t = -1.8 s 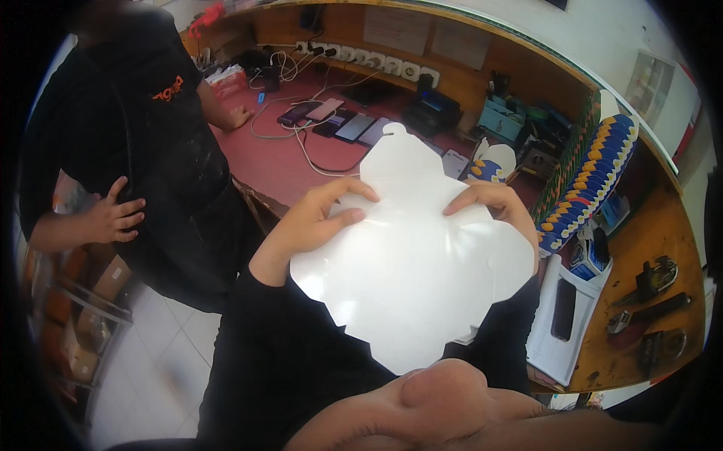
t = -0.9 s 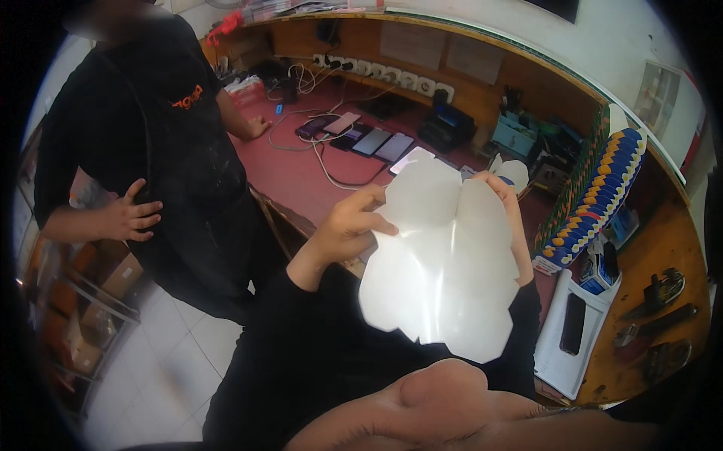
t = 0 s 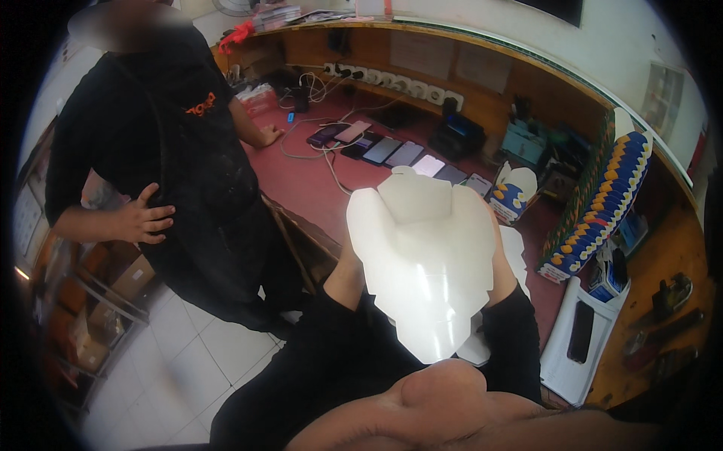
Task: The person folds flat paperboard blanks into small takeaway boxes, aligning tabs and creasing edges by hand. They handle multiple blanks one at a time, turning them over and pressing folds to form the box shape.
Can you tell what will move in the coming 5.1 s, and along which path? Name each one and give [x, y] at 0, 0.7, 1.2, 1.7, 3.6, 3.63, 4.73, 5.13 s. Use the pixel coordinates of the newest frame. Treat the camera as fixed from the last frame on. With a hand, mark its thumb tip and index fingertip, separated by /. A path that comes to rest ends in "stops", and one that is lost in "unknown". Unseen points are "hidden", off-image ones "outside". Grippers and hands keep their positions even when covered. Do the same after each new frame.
printed paperboard box blank: [424, 259] [429, 243] [407, 182] [417, 205] [415, 247] stops
left hand: [357, 211]/[378, 196] [385, 196]/[390, 182] [403, 229]/[396, 191] [418, 234]/[409, 206] [413, 255]/[414, 237] [415, 256]/[414, 240] [420, 264]/[422, 248] [424, 273]/[427, 258]
right hand: [454, 200]/[452, 191] [473, 187]/[473, 184] [438, 242]/[436, 243] [440, 256]/[452, 268] [444, 260]/[440, 242] [444, 264]/[438, 243] [439, 264]/[445, 251] [436, 276]/[448, 223]

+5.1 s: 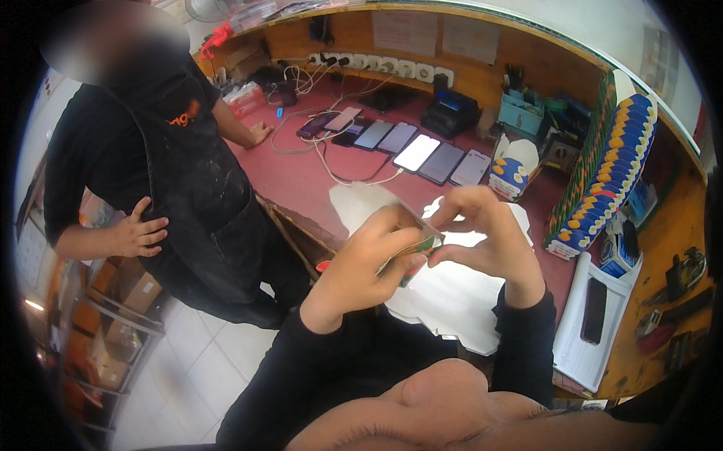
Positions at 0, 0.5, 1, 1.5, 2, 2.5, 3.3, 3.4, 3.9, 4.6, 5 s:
printed paperboard box blank: [409, 239] [430, 237] [414, 239] [402, 246] [377, 222] [410, 193] [393, 227] [399, 223] [391, 175] [419, 210] [417, 222]
left hand: [418, 263]/[421, 246] [433, 278]/[431, 263] [421, 279]/[431, 244] [416, 265]/[408, 244] [401, 228]/[362, 200] [388, 221]/[374, 196] [400, 232]/[393, 206] [397, 227]/[386, 193] [393, 228]/[315, 174] [397, 267]/[403, 226] [400, 269]/[402, 230]
right hand: [431, 266]/[438, 208] [444, 281]/[445, 209] [439, 266]/[431, 195] [430, 264]/[423, 205] [420, 229]/[413, 210] [451, 190]/[444, 175] [429, 218]/[431, 213] [438, 205]/[442, 201] [445, 199]/[455, 186] [436, 276]/[414, 261] [435, 275]/[403, 258]

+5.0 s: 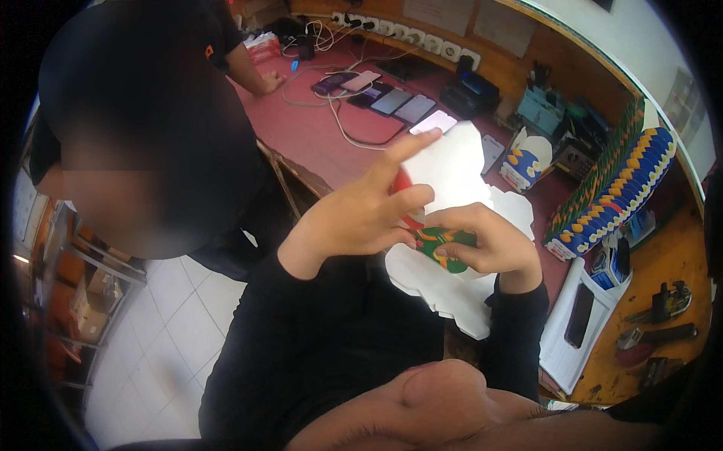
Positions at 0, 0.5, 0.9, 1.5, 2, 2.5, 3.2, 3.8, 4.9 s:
printed paperboard box blank: [441, 194] [449, 194] [441, 185] [416, 184] [430, 202] [419, 200] [402, 198] [389, 186] [360, 189]
left hand: [414, 239]/[429, 199] [437, 250]/[414, 162] [415, 244]/[364, 167] [389, 238]/[363, 161] [379, 220]/[389, 176] [353, 204]/[376, 170] [334, 217]/[357, 180] unknown
right hand: [448, 251]/[420, 228] [435, 257]/[402, 237] [531, 195]/[520, 174] [468, 209]/[473, 197] [471, 225]/[483, 197] [467, 234]/[477, 212] [465, 222]/[471, 209] [453, 204]/[453, 196] [429, 223]/[410, 199]

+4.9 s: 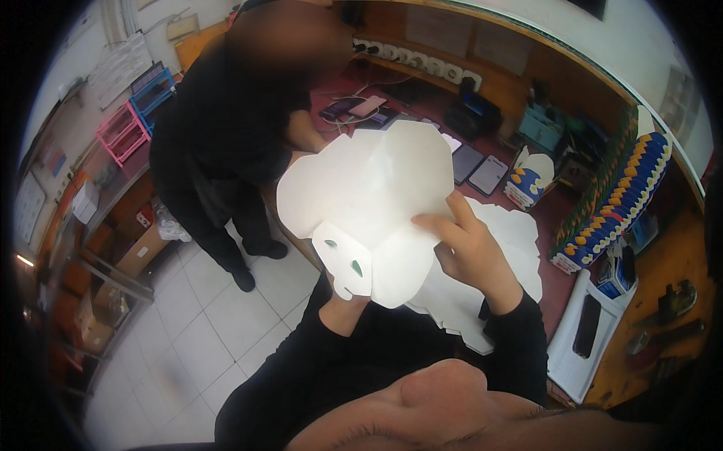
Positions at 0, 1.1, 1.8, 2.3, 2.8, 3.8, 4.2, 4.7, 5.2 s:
printed paperboard box blank: [371, 212] [353, 223] [380, 273] [406, 322] [417, 272] [404, 247] [408, 244] [406, 248] [397, 243]
left hand: [316, 237]/[346, 194] [311, 253]/[353, 210] [297, 248]/[349, 212] [295, 295]/[377, 255] [360, 294]/[355, 232] [311, 275]/[319, 249] [323, 263]/[331, 237] [333, 261]/[339, 233] [350, 272]/[343, 241]
right hand: [436, 244]/[418, 221] [428, 237]/[427, 221] [436, 229]/[433, 215] [436, 294]/[428, 233] [520, 192]/[516, 151] [450, 265]/[427, 254] [443, 265]/[434, 241] [442, 264]/[424, 246] [447, 257]/[434, 244]

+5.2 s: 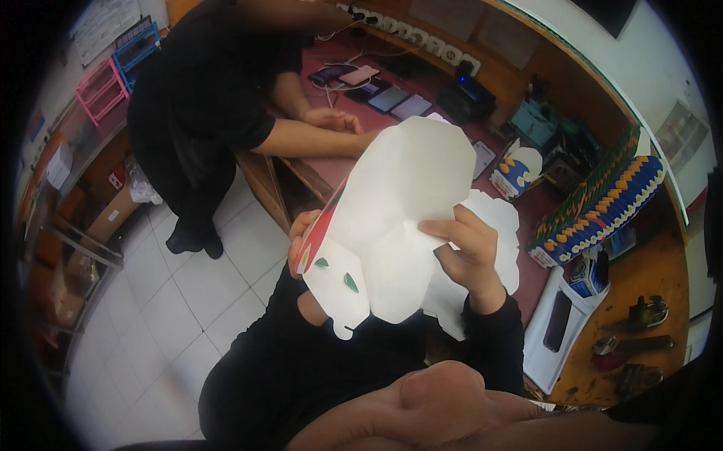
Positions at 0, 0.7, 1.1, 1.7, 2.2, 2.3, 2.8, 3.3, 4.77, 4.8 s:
printed paperboard box blank: [386, 220] [380, 220] [349, 200] [384, 207] [363, 233] [363, 238] [364, 242] [366, 225] [377, 230] [378, 229]
left hand: [333, 247]/[327, 212] [390, 239]/[329, 221] [392, 222]/[379, 187] [350, 207]/[356, 181] [356, 212]/[354, 189] [353, 220]/[350, 193] [351, 231]/[355, 197] [347, 231]/[339, 187] [359, 199]/[345, 201] [361, 195]/[347, 195]
right hand: [435, 239]/[427, 226] [421, 230]/[435, 208] [410, 234]/[412, 226] [430, 242]/[423, 252] [393, 264]/[385, 267] [391, 267]/[385, 270] [385, 277]/[378, 279] [390, 293]/[394, 300] [399, 266]/[401, 261] [400, 264]/[402, 259]

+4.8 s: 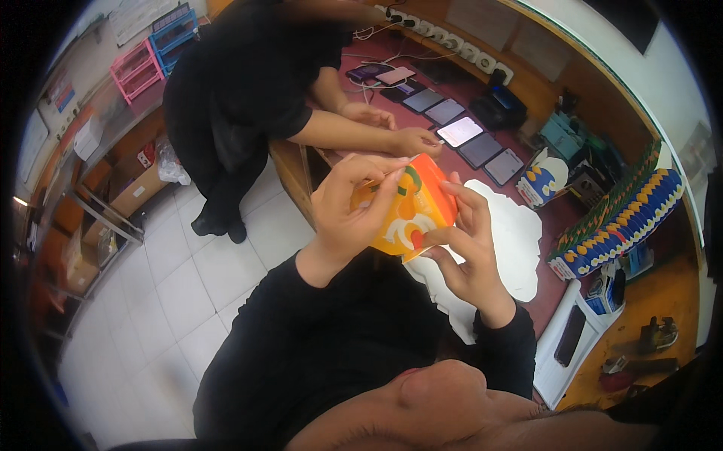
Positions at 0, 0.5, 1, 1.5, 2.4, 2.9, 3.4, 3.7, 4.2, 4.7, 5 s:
printed paperboard box blank: [407, 210] [435, 179] [443, 183] [433, 200] [425, 220] [424, 236] [438, 259] [458, 263] [465, 231] [497, 202] [466, 221]
left hand: [394, 175]/[381, 172] [428, 213]/[422, 182] [441, 219]/[443, 199] [430, 224]/[439, 195] [439, 235]/[438, 216] [441, 246]/[434, 208] [447, 280]/[450, 248] [461, 285]/[472, 260] [459, 242]/[456, 230] [432, 261]/[403, 135] [443, 281]/[430, 137]
right hand: [424, 249]/[427, 243] [457, 243]/[465, 245] [474, 246]/[490, 256] [460, 239]/[493, 199] [461, 247]/[463, 230] [456, 248]/[466, 237] [474, 297]/[453, 200] [476, 315]/[451, 183] [461, 270]/[481, 164] [477, 268]/[567, 161] [447, 281]/[546, 172]

